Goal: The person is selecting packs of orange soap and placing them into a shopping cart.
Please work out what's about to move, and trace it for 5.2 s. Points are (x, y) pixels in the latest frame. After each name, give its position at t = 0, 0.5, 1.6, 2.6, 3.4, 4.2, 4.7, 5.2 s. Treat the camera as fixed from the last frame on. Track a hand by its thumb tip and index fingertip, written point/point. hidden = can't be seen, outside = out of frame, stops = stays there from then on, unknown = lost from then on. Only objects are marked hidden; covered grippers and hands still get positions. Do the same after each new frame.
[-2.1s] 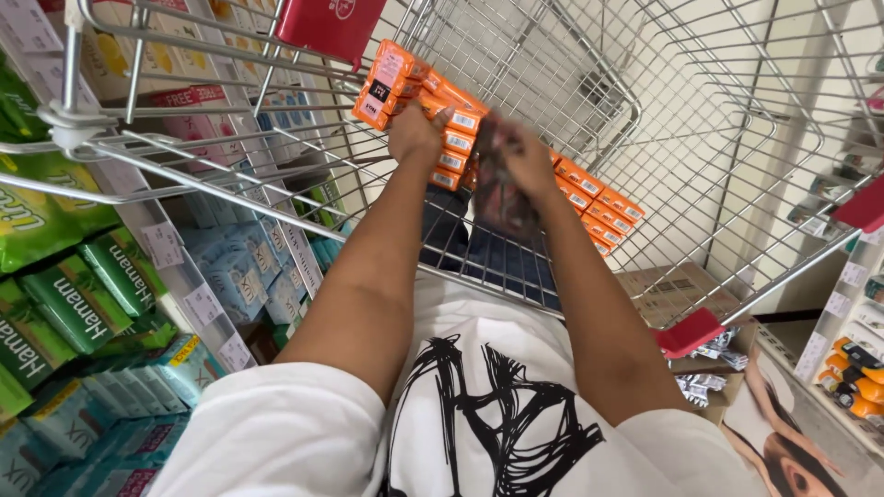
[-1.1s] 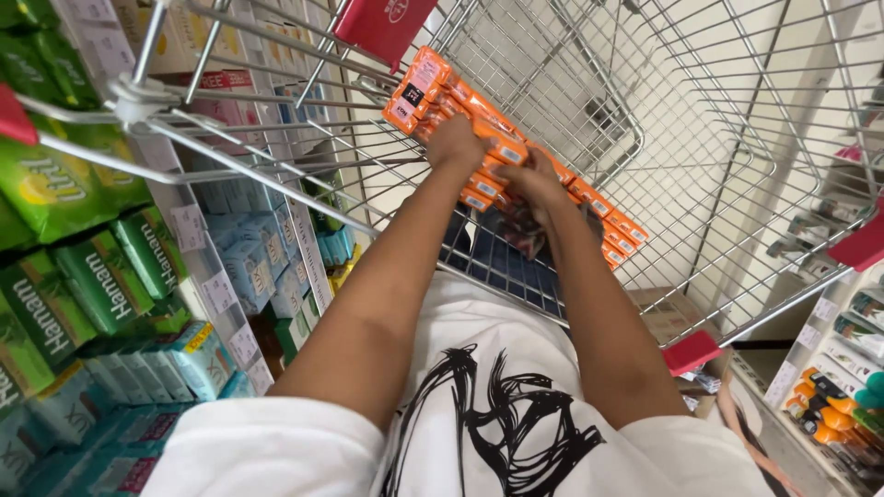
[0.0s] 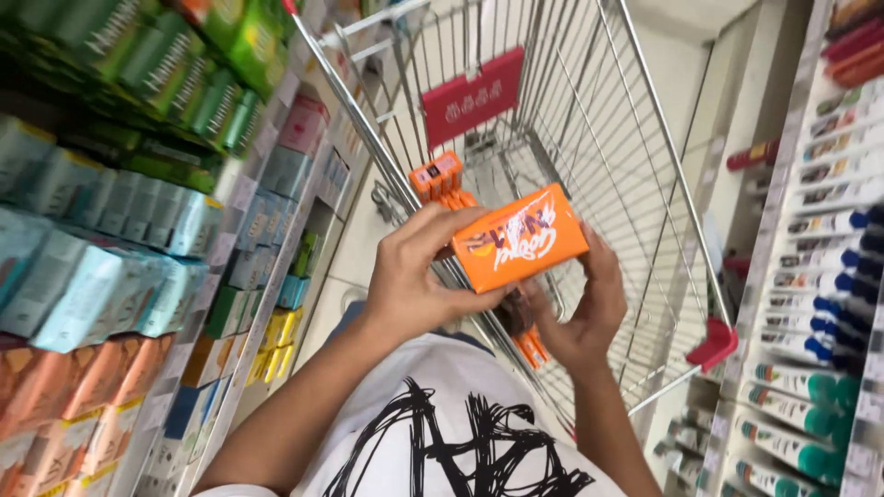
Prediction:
orange Godrej No.1 soap multipack: (519, 239) (441, 252) outside outside outside outside outside outside
left hand: (500, 287)/(484, 210) (325, 255)/(311, 118) outside unknown
right hand: (529, 276)/(578, 228) (377, 328)/(437, 157) outside outside unknown

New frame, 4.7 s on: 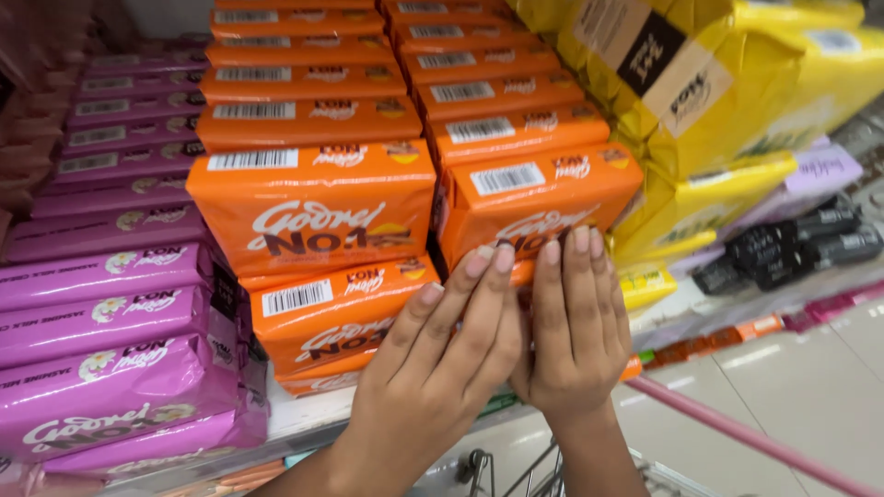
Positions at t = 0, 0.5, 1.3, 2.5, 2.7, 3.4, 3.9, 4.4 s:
orange Godrej No.1 soap multipack: (532, 179) (491, 232) hidden hidden hidden hidden hidden hidden
left hand: (493, 335)/(504, 284) outside/(567, 467) outside outside outside outside outside outside
right hand: (527, 300)/(555, 246) outside/(578, 483) outside outside outside outside outside outside

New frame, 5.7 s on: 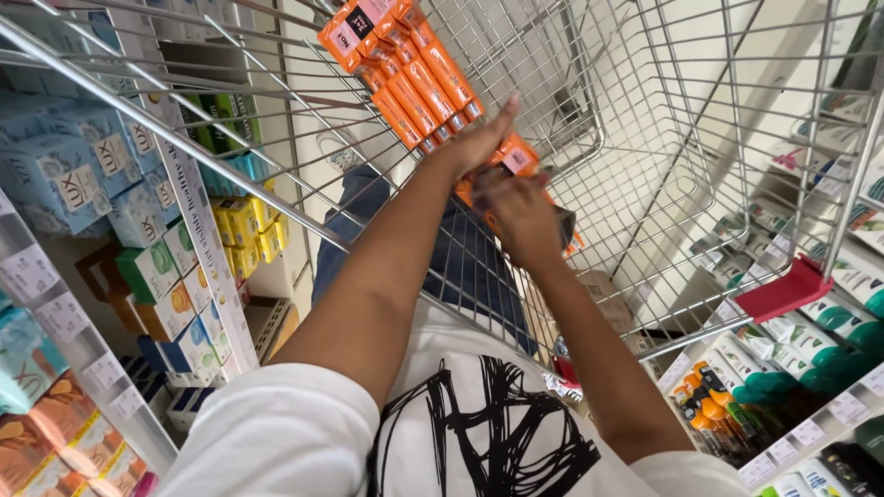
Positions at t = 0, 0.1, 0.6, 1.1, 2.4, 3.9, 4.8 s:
orange Godrej No.1 soap multipack: (503, 166) (494, 183) (507, 159) (492, 182) (490, 169) (490, 175) (502, 176)
dark patterned cloth: (532, 210) (535, 171) (517, 221) (531, 191) (524, 220) stops
left hand: (515, 96)/(504, 107) (518, 102)/(508, 119) (541, 166)/(508, 136) (507, 172)/(490, 161) (518, 186)/(489, 124) (522, 172)/(501, 154) (482, 207)/(501, 152)
right hand: (491, 210)/(481, 186) (518, 183)/(508, 171) (537, 195)/(545, 174) (534, 176)/(554, 154) (530, 205)/(539, 183) (531, 213)/(538, 186) (547, 190)/(550, 167)

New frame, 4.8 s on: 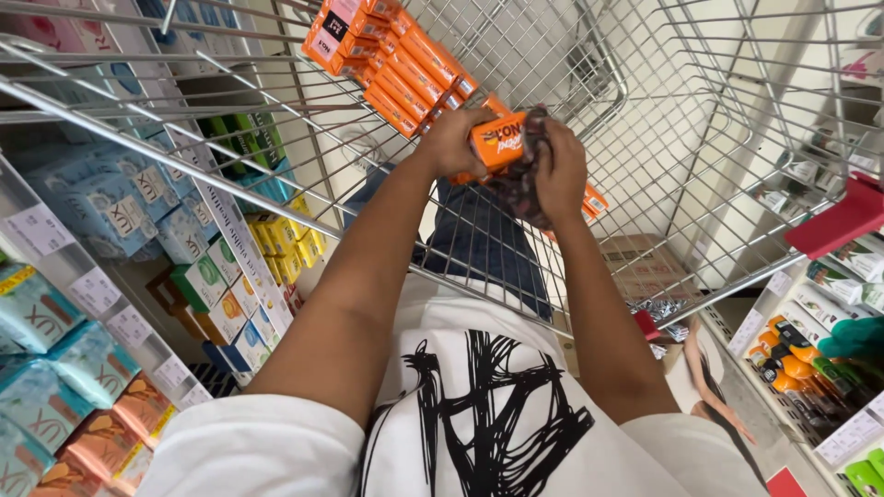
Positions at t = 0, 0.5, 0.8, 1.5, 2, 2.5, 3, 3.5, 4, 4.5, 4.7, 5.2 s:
orange Godrej No.1 soap multipack: (497, 144) (490, 137) (483, 136) (478, 153) (487, 148) (468, 149) (465, 149) (466, 147) (467, 137) (414, 263) (353, 363) outside
dark patterned cloth: (522, 179) (515, 187) (511, 176) (492, 183) (524, 190) (503, 184) (496, 178) (498, 190) (495, 189) (480, 271) (480, 271) hidden
left hand: (481, 178)/(492, 119) (480, 168)/(479, 109) (489, 166)/(470, 113) (483, 177)/(482, 132) (473, 166)/(516, 146) (440, 189)/(461, 97) (433, 190)/(461, 109) (460, 165)/(444, 105) (450, 156)/(448, 114) (382, 293)/(393, 239) (299, 393)/(240, 337) outside
right hand: (542, 148)/(541, 123) (531, 148)/(539, 127) (520, 142)/(520, 118) (503, 158)/(506, 137) (537, 158)/(543, 139) (510, 151)/(517, 132) (501, 158)/(508, 133) (504, 177)/(503, 156) (494, 185)/(504, 142) (421, 285)/(437, 213) (384, 382)/(389, 308) outside

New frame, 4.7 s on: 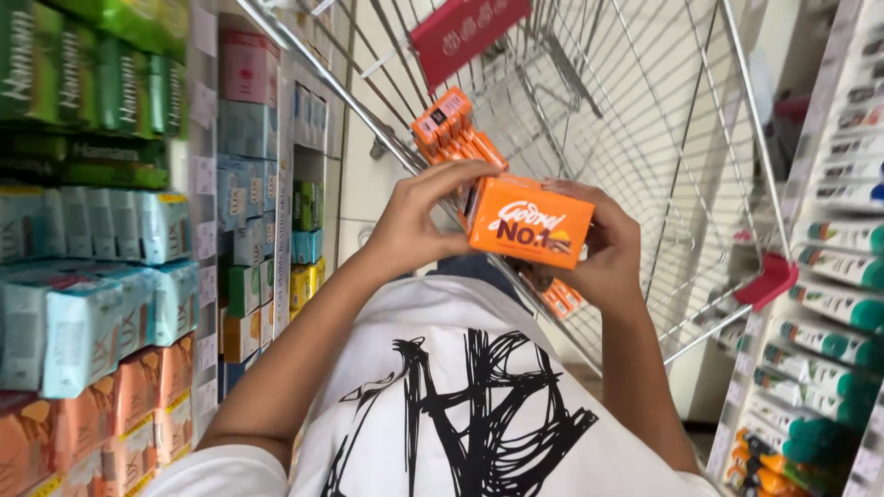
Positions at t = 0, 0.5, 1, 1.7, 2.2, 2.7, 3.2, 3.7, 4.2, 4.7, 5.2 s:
orange Godrej No.1 soap multipack: (528, 221) (311, 209) outside hidden hidden hidden hidden hidden hidden hidden hidden
left hand: (478, 249)/(492, 169) (356, 258)/(236, 139) outside unknown
right hand: (528, 258)/(552, 193) (438, 256)/(432, 125) outside outside unknown

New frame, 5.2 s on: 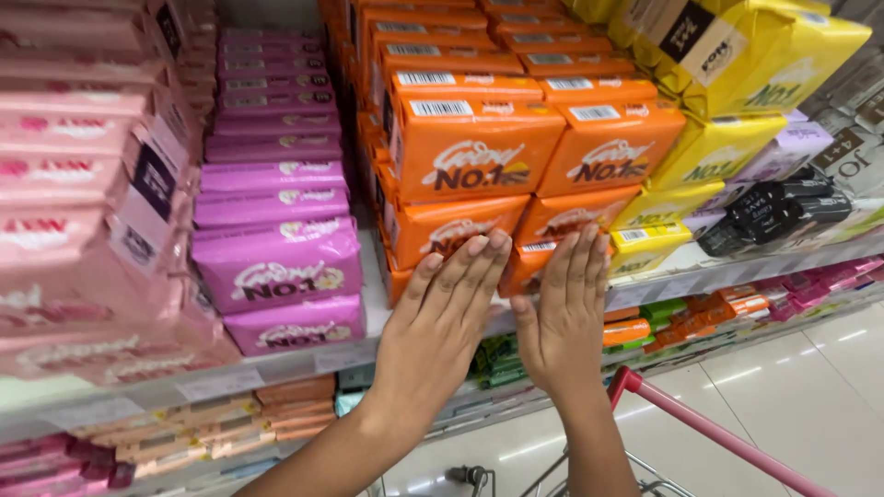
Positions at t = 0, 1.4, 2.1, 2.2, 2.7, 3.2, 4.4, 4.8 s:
metal shopping cart with red trim: (642, 483) (642, 483) outside outside outside outside outside outside
left hand: (483, 310)/(499, 245) (544, 355)/(571, 309) outside outside outside outside outside outside
right hand: (517, 297)/(570, 237) (557, 352)/(587, 316) outside outside outside outside outside outside

